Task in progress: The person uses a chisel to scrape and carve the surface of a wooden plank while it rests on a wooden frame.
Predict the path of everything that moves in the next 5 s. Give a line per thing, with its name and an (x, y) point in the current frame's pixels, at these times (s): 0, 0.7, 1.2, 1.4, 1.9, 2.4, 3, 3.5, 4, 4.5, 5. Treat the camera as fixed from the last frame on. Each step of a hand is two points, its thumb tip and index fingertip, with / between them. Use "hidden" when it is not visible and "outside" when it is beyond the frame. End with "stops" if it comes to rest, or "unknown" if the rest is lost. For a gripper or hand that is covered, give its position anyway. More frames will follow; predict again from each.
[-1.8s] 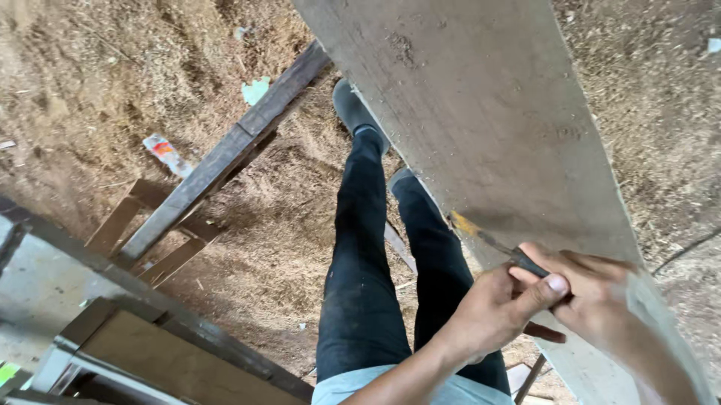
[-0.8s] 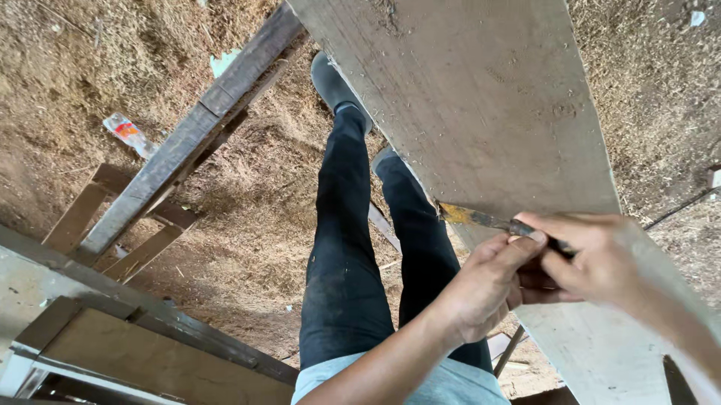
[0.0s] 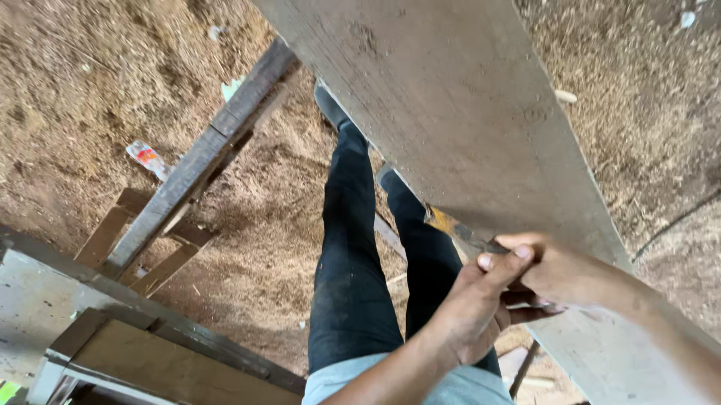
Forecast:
chisel with yellow-stained blade and black handle: (484, 244) (465, 246) (466, 250) (469, 241) (469, 246) (467, 243) (473, 249) (504, 255) (481, 253) (478, 250) (481, 272)
left hand: (521, 248)/(535, 258) (484, 234)/(520, 245) (471, 256)/(529, 240) (470, 245)/(528, 226) (486, 253)/(499, 267) (476, 240)/(509, 234) (469, 240)/(517, 255) (492, 246)/(537, 261) (480, 252)/(512, 270) (482, 254)/(504, 256) (483, 277)/(504, 275)
right hand: (495, 268)/(487, 263) (485, 267)/(486, 244) (491, 263)/(486, 243) (496, 250)/(493, 232) (479, 279)/(484, 282) (487, 274)/(490, 248) (480, 265)/(478, 241) (508, 264)/(509, 247) (493, 278)/(497, 261) (502, 258)/(492, 253) (495, 297)/(502, 275)

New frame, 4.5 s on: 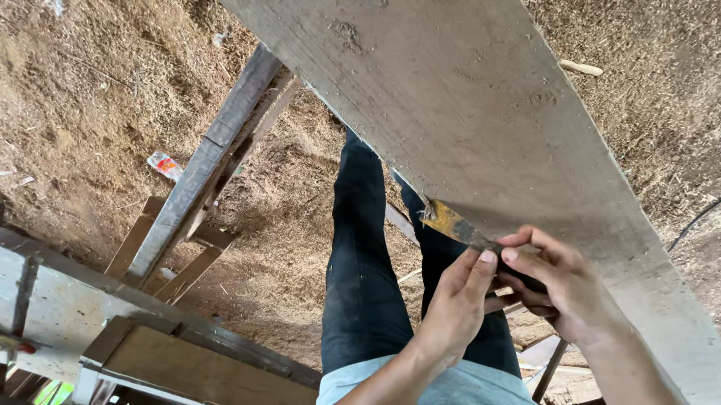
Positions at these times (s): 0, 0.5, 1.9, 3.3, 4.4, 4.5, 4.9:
chisel with yellow-stained blade and black handle: (486, 246) (490, 269) (487, 236) (451, 236) (467, 242) (475, 251) (475, 253)
left hand: (489, 251)/(514, 251) (490, 274)/(514, 271) (423, 196)/(415, 188) (465, 247)/(478, 259) (489, 264)/(486, 276) (492, 267)/(490, 278) (496, 263)/(494, 269)
right hand: (511, 254)/(502, 249) (506, 294)/(512, 271) (501, 266)/(511, 246) (461, 267)/(466, 235) (485, 277)/(491, 251) stops

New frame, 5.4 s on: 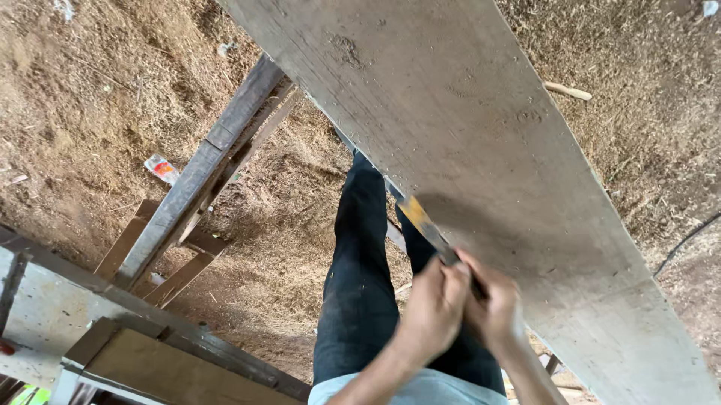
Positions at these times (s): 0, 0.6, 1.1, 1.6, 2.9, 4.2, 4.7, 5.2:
chisel with yellow-stained blade and black handle: (444, 249) (441, 244) (436, 234) (451, 249) (465, 259) (454, 258) (445, 248) (469, 267)
left hand: (465, 267)/(468, 272) (458, 261)/(454, 277) (455, 250)/(464, 267) (465, 264)/(465, 277) (488, 282)/(482, 302) (463, 277)/(463, 288) (468, 277)/(472, 285) (483, 287)/(478, 302)
right hand: (461, 284)/(463, 254) (452, 274)/(454, 250) (456, 264)/(454, 239) (456, 273)/(461, 245) (475, 290)/(478, 264) (456, 292)/(463, 264) (460, 288)/(467, 261) (471, 291)/(478, 266)

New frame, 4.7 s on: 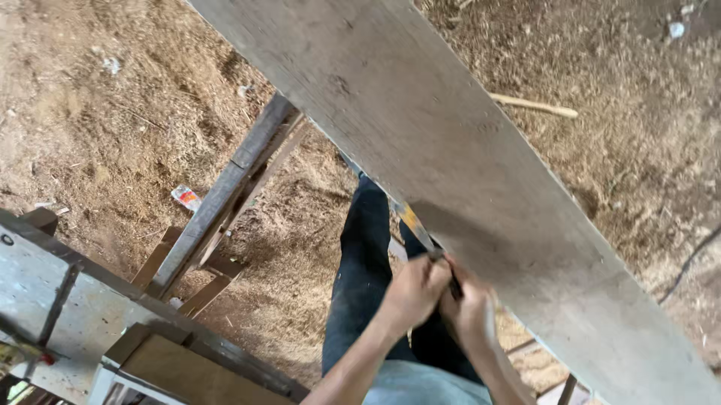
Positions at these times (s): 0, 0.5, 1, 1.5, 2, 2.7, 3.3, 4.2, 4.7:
chisel with yellow-stained blade and black handle: (433, 250) (453, 264) (470, 282) (446, 254) (471, 282) (451, 261) (465, 265) (480, 257) (466, 245)
left hand: (451, 271)/(457, 280) (464, 280)/(462, 294) (488, 300)/(482, 320) (468, 276)/(468, 290) (492, 289)/(476, 320) (464, 267)/(474, 283) (474, 277)/(479, 303) (487, 286)/(500, 297) (491, 288)/(499, 301)
right hand: (449, 284)/(454, 261) (456, 285)/(461, 264) (476, 308)/(480, 289) (463, 290)/(465, 273) (487, 298)/(476, 302) (465, 280)/(463, 277) (471, 274)/(472, 287) (475, 261)/(477, 270) (476, 264)/(492, 276)

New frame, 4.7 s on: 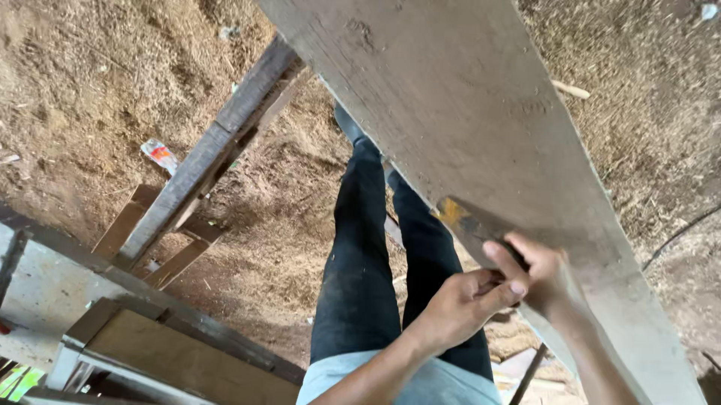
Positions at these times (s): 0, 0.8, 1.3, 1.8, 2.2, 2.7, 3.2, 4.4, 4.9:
chisel with yellow-stained blade and black handle: (486, 240) (486, 250) (515, 273) (480, 256) (476, 245) (491, 260) (493, 262) (471, 247) (447, 210)
left hand: (518, 293)/(519, 303) (523, 281)/(520, 286) (526, 293)/(535, 294) (516, 294)/(508, 311) (512, 294)/(503, 306) (476, 269)/(488, 268) (446, 221)/(438, 216) (485, 275)/(474, 264) (454, 245)/(468, 246)
right hand: (496, 262)/(510, 275) (501, 270)/(509, 278) (517, 276)/(518, 275) (492, 273)/(496, 271) (482, 265)/(501, 277) (495, 274)/(501, 262) (489, 283)/(506, 300) (468, 251)/(464, 259) (450, 227)/(462, 254)

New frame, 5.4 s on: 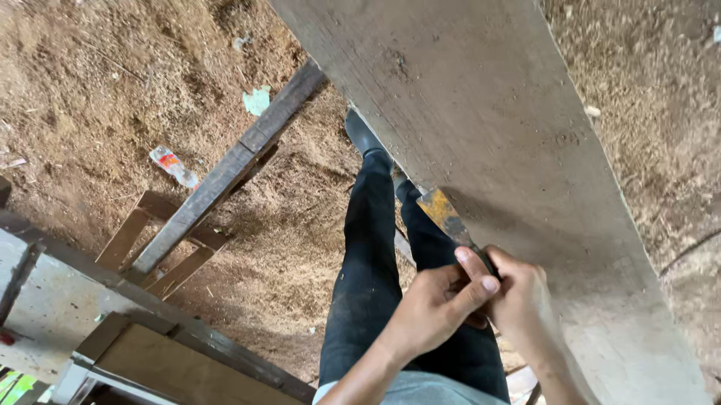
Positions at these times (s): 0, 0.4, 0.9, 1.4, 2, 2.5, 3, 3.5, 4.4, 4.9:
chisel with yellow-stained blade and black handle: (464, 239) (463, 229) (459, 236) (456, 231) (462, 239) (480, 239) (470, 244) (458, 227) (439, 214) (452, 218)
left hand: (485, 275)/(485, 285) (486, 272)/(489, 285) (489, 271)/(483, 274) (488, 275)/(477, 293) (477, 267)/(480, 269) (479, 266)/(473, 274) (470, 249)/(483, 278) (471, 252)/(468, 263) (462, 245)/(451, 260) (459, 247)/(461, 264)
right hand: (461, 244)/(473, 268) (460, 236)/(472, 265) (461, 249)/(470, 274) (457, 253)/(478, 272) (465, 252)/(482, 235) (488, 269)/(483, 253) (482, 278)/(478, 254) (472, 247)/(473, 218) (449, 239)/(461, 256) (446, 229)/(454, 245)

